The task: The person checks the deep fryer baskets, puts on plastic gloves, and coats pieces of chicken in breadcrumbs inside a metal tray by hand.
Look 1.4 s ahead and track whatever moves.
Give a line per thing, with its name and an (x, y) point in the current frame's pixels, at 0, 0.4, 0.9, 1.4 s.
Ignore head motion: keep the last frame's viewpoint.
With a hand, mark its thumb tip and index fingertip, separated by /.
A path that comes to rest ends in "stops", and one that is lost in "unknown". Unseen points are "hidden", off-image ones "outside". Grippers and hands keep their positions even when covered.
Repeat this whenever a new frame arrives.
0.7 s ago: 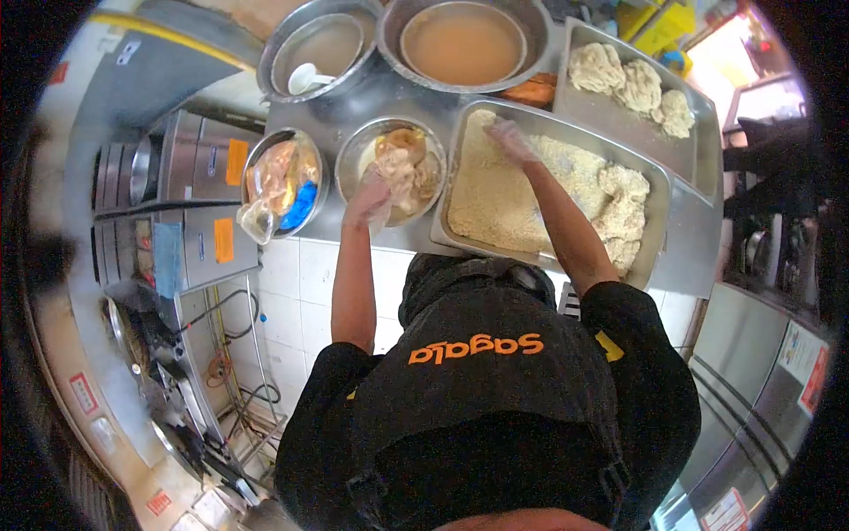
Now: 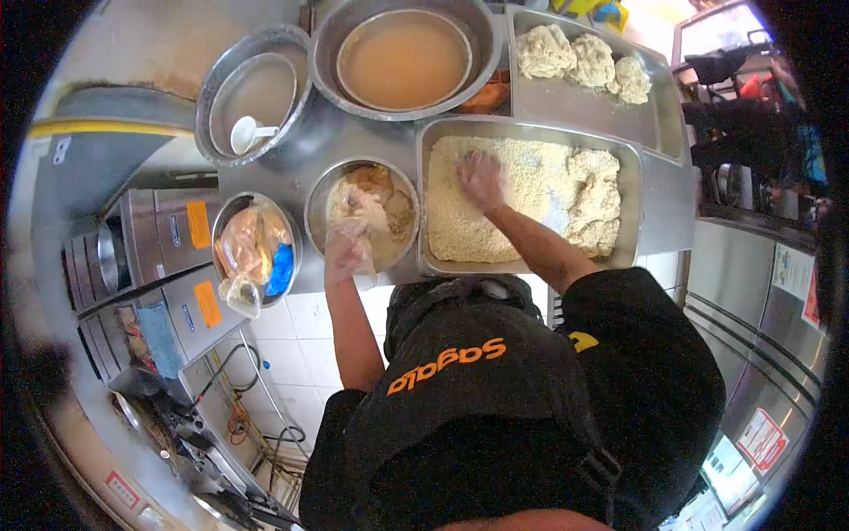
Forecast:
raw battered chicken piece: (357, 208) (348, 220) (353, 230) (353, 228)
left hand: (355, 225)/(354, 211) (352, 221)/(355, 206) (354, 235)/(357, 220) (353, 253)/(350, 223)
right hand: (458, 163)/(468, 152) (446, 196)/(466, 170) (466, 219)/(464, 195) (502, 236)/(504, 230)

